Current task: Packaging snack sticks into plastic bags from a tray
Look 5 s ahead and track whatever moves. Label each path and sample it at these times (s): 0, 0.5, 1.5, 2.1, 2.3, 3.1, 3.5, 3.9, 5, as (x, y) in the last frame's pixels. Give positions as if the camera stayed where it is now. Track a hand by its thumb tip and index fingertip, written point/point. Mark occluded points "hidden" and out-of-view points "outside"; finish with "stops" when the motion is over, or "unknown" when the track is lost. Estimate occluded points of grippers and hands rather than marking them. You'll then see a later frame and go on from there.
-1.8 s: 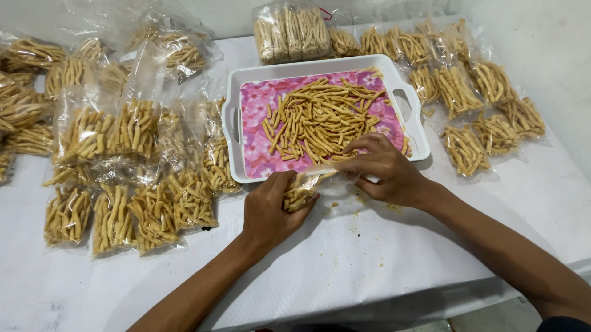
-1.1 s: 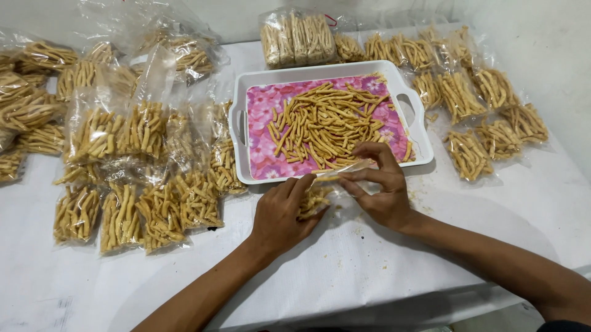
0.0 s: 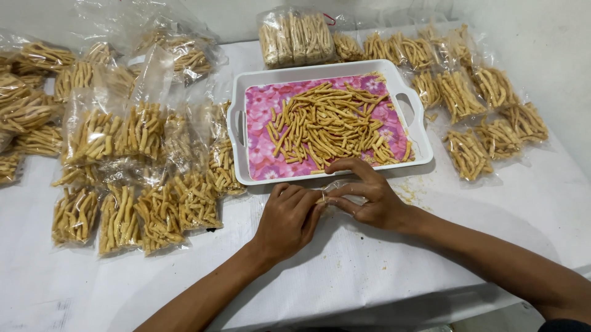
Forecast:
left hand: (324, 205)/(326, 195) (325, 206)/(325, 193) (317, 214)/(317, 173) (319, 216)/(323, 181) (313, 216)/(313, 183) (316, 207)/(305, 183) (309, 210)/(306, 182) stops
right hand: (330, 199)/(328, 196) (329, 200)/(330, 196) (344, 207)/(333, 195) (335, 213)/(323, 199) (345, 207)/(338, 204) (378, 165)/(397, 148) (377, 158)/(380, 145) (381, 153)/(377, 147) (378, 145)/(374, 134)

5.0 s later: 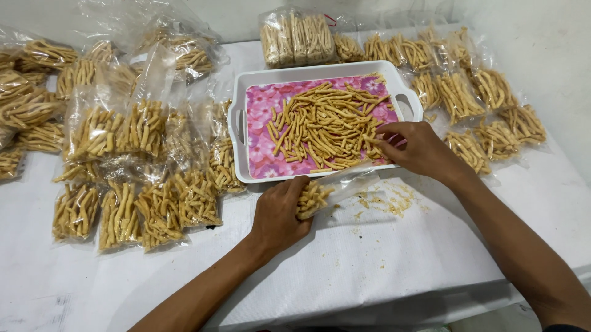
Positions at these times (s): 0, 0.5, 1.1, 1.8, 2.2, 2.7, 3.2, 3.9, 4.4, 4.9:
clear plastic bag of snack sticks: (319, 196) (318, 196) (318, 198) (315, 192) (311, 187) (314, 192) (322, 197) (320, 200) (323, 203) (325, 206)
small bunch of snack sticks: hidden hidden (374, 145) (377, 137) (367, 144) (347, 162) hidden hidden hidden hidden
left hand: (309, 211)/(308, 183) (309, 210)/(307, 181) (311, 211)/(308, 185) (307, 205)/(303, 178) (300, 201)/(299, 174) (320, 201)/(302, 176) (325, 212)/(316, 182) (324, 213)/(318, 184) (327, 217)/(323, 186) (330, 220)/(326, 187)
right hand: (379, 146)/(374, 134) (377, 154)/(370, 141) (380, 146)/(374, 139) (380, 131)/(378, 126) (377, 143)/(381, 134) (362, 160)/(362, 155) (344, 184)/(348, 184) (333, 190)/(337, 187) (339, 192)/(341, 190) (336, 197)/(335, 192)

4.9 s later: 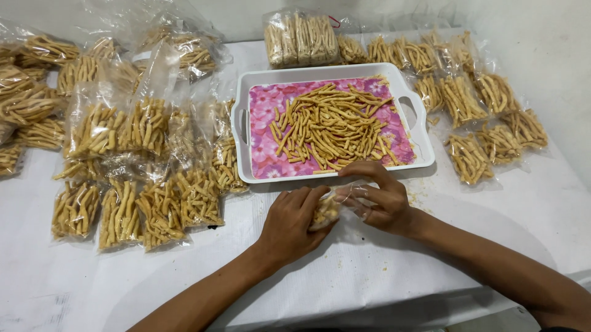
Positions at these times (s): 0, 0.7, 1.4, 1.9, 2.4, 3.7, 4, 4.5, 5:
clear plastic bag of snack sticks: (328, 207) (331, 209) (324, 204) (320, 195) (311, 191) stops
left hand: (332, 221)/(329, 188) (333, 222)/(330, 190) (325, 214)/(320, 179) (315, 212)/(308, 184) (307, 205)/(302, 180) (310, 205)/(301, 183) stops
right hand: (340, 199)/(339, 194) (331, 207)/(334, 202) (379, 213)/(331, 198) (366, 184)/(374, 187) (370, 161)/(386, 129) (377, 123)/(373, 115) (380, 126)/(381, 122) (387, 100)/(383, 89) (366, 127)/(367, 102)

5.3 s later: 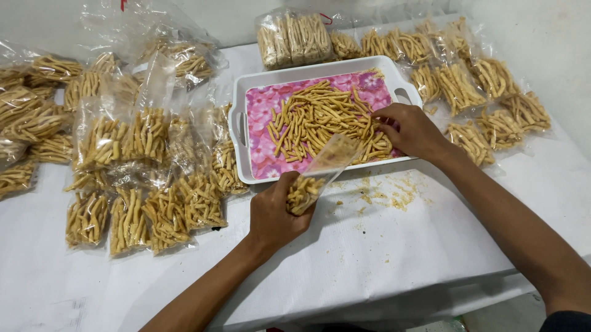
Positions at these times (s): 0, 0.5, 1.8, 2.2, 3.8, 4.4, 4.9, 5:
clear plastic bag of snack sticks: (308, 187) (306, 186) (99, 135) stops
left hand: (312, 201)/(299, 178) (310, 202)/(299, 173) (99, 134)/(91, 124) (107, 134)/(92, 135) (77, 141)/(69, 138) (62, 142)/(52, 134) outside outside
right hand: (381, 128)/(372, 116) (386, 119)/(379, 113) (363, 132)/(358, 122) (361, 135)/(357, 124) (520, 202)/(531, 172) stops

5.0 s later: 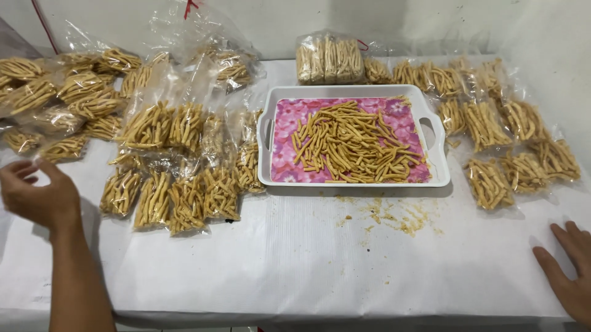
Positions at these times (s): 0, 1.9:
left hand: (35, 163)/(30, 167) outside/(313, 316)

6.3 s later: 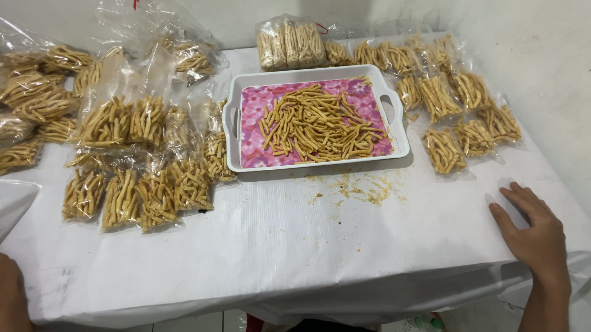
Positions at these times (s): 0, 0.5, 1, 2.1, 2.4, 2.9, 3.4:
stack of empty clear plastic bags: hidden (27, 236) (138, 287) (372, 212) (457, 193) (520, 191) (506, 192)
right hand: (493, 210)/(501, 191) (495, 210)/(502, 190) (495, 208)/(502, 190) (426, 218)/(404, 208) (499, 196)/(485, 190) (552, 200)/(524, 159) (494, 186)/(536, 184)

